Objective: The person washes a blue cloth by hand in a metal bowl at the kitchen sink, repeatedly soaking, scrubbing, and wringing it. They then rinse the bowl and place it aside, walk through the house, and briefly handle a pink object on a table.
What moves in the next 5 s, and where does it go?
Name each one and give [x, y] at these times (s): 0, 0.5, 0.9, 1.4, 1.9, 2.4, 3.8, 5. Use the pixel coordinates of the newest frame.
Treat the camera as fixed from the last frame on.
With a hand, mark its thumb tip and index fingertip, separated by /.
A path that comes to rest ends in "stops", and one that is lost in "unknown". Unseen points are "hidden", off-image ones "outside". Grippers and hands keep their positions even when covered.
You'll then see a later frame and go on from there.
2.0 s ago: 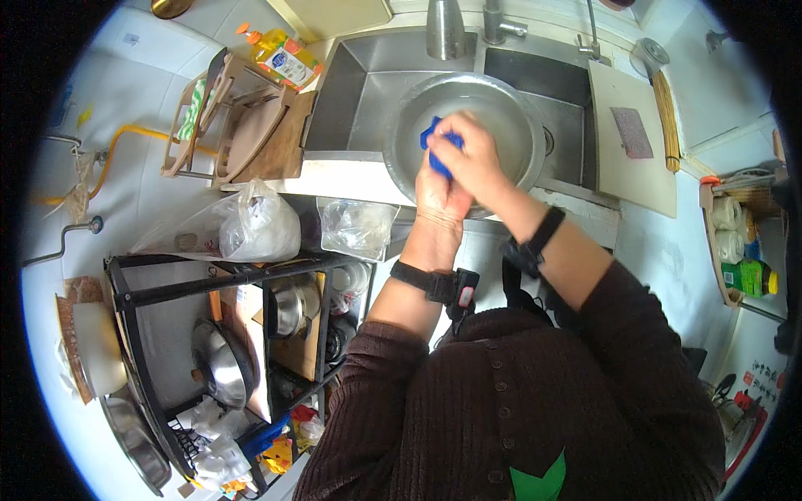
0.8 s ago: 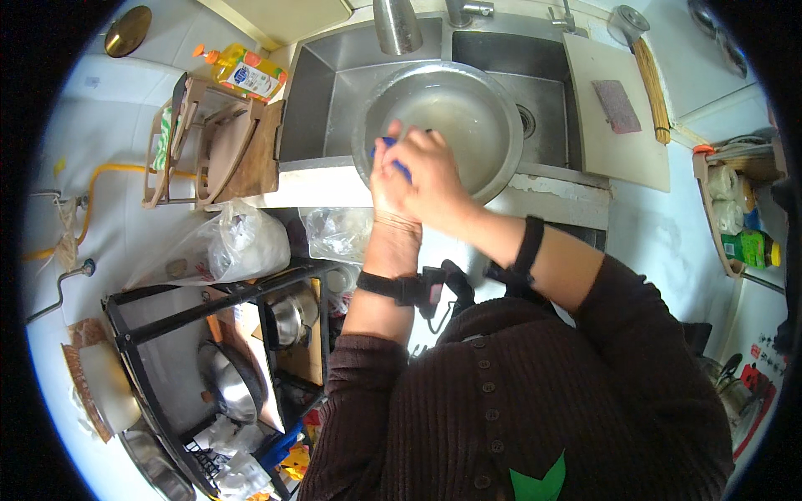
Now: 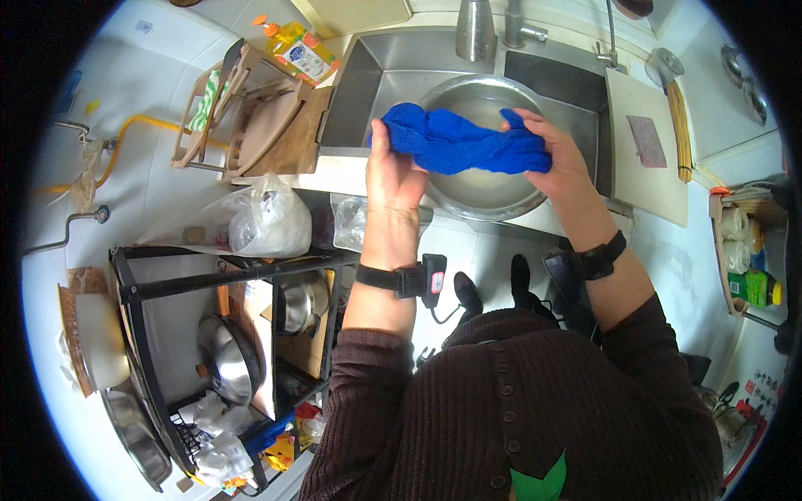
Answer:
blue cloth: [464, 143] [406, 152] [355, 137] [303, 70] [296, 31] [295, 27] [297, 32] [289, 36]
left hand: [371, 121]/[399, 107] [325, 97]/[342, 100] [322, 124]/[319, 100] [260, 54]/[262, 46] [272, 31]/[271, 16] [269, 33]/[270, 14] [265, 37]/[268, 15] [255, 47]/[283, 51]
right hand: [524, 131]/[513, 108] [424, 141]/[410, 134] [370, 101]/[351, 107] [293, 61]/[296, 54] [289, 29]/[294, 19] [288, 27]/[292, 17] [292, 33]/[293, 21] [288, 31]/[285, 18]

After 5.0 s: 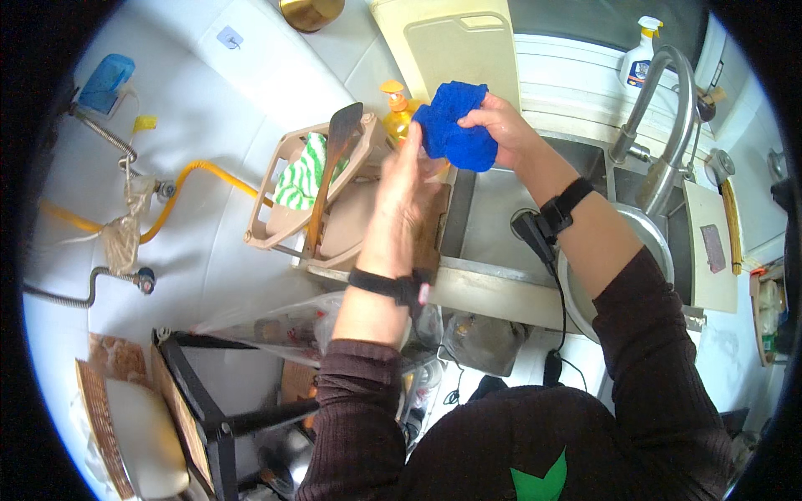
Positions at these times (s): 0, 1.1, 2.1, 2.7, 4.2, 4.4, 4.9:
blue cloth: [456, 127] [607, 295] [636, 291] [614, 279] [622, 278] [616, 274] [660, 260]
left hand: [412, 126]/[428, 138] [597, 286]/[602, 265] [620, 266]/[632, 260] [610, 270]/[615, 260] [601, 265]/[612, 248] [604, 264]/[614, 253] [593, 255]/[600, 246]
right hand: [461, 121]/[448, 99] [611, 269]/[615, 255] [640, 304]/[644, 291] [618, 266]/[620, 255] [629, 272]/[628, 259] [623, 259]/[622, 251] [689, 227]/[676, 230]

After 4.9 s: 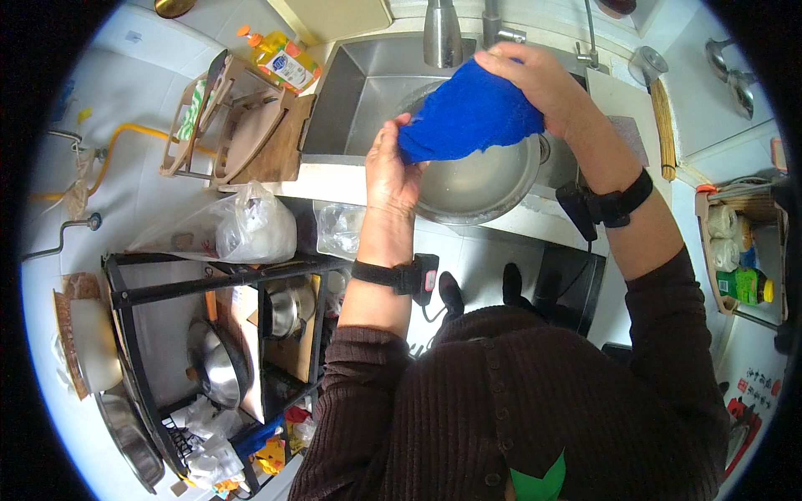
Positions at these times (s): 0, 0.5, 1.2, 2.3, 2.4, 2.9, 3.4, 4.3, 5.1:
blue cloth: [471, 115] [427, 125] [426, 141] [437, 147] [429, 151] [428, 147] [429, 133] [425, 138] [431, 142]
left hand: [381, 120]/[403, 113] [376, 106]/[403, 92] [418, 133]/[439, 124] [427, 135]/[443, 128] [418, 129]/[443, 121] [416, 129]/[443, 120] [430, 124]/[446, 114] [417, 130]/[444, 126] [412, 128]/[439, 120]
right hand: [481, 64]/[478, 76] [481, 61]/[478, 55] [424, 145]/[438, 140] [439, 133]/[449, 121] [428, 166]/[436, 147] [429, 159]/[442, 153] [431, 135]/[439, 127] [422, 151]/[431, 147] [426, 161]/[433, 149]

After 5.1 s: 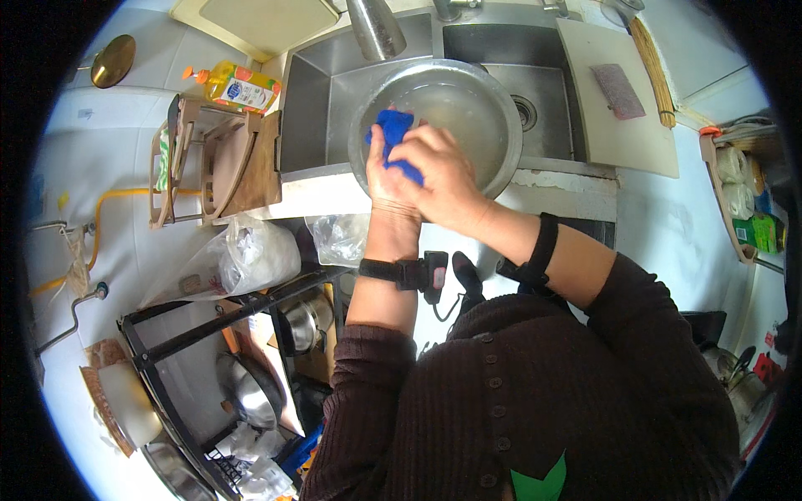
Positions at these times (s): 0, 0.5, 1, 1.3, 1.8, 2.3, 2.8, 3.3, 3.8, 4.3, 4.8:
blue cloth: [397, 140] [395, 140] [412, 126] [403, 125] [385, 96] [407, 82] [413, 147] [409, 161] [412, 137] [422, 134] [430, 128]
left hand: [374, 129]/[402, 113] [380, 131]/[411, 120] [313, 136]/[342, 102] [278, 114]/[335, 68] [259, 124]/[310, 84] [348, 144]/[414, 124] [327, 134]/[369, 109] [403, 140]/[396, 120] [406, 139]/[417, 124] [419, 137]/[422, 117] [416, 132]/[428, 116]
right hand: [394, 163]/[399, 148] [395, 159]/[402, 148] [466, 86]/[454, 91] [439, 116]/[444, 111] [429, 22]/[429, 22] [420, 20]/[394, 34] [459, 127]/[420, 133] [402, 165]/[400, 142] [407, 142]/[417, 127] [416, 119]/[415, 102] [419, 99]/[430, 95]

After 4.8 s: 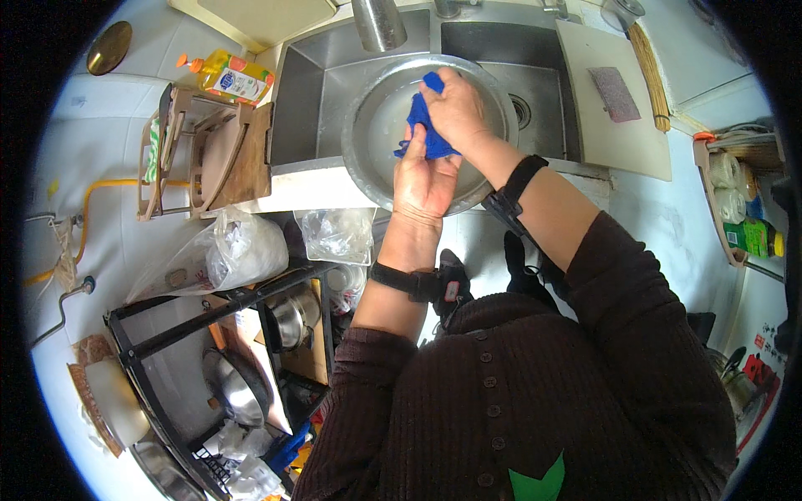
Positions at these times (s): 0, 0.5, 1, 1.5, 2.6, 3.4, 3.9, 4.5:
blue cloth: [426, 123] [416, 126] [410, 122] [411, 132] [390, 136] [409, 137] [428, 126] [433, 134]
left hand: [412, 127]/[424, 111] [376, 129]/[392, 107] [328, 135]/[376, 116] [407, 130]/[411, 116] [382, 121]/[395, 103] [389, 138]/[401, 131] [408, 145]/[390, 115] [414, 159]/[413, 148]
right hand: [416, 93]/[427, 90] [440, 93]/[441, 90] [433, 99]/[435, 82] [402, 110]/[410, 96] [406, 141]/[409, 118] [424, 99]/[437, 93] [457, 147]/[435, 116] [460, 127]/[450, 119]

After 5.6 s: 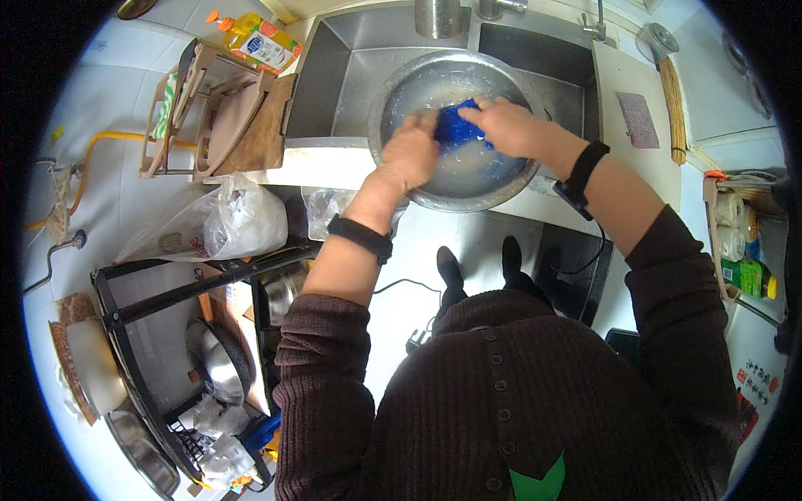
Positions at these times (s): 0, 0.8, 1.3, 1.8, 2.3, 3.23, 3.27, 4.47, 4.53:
blue cloth: [457, 124] [438, 85] [452, 110] [450, 122] [443, 112] [463, 119] [462, 121] [454, 90] [451, 95]
left hand: [433, 142]/[432, 114] [470, 121]/[454, 94] [448, 117]/[437, 90] [456, 104]/[435, 87] [423, 80]/[430, 88] [428, 115]/[428, 100] [433, 124]/[432, 106] [444, 107]/[433, 85] [442, 108]/[433, 84]
right hand: [490, 130]/[463, 111] [442, 55]/[424, 44] [488, 97]/[475, 108] [453, 77]/[451, 86] [435, 88]/[441, 87] [488, 90]/[485, 74] [487, 101]/[480, 83] [496, 82]/[478, 47] [492, 108]/[478, 63]

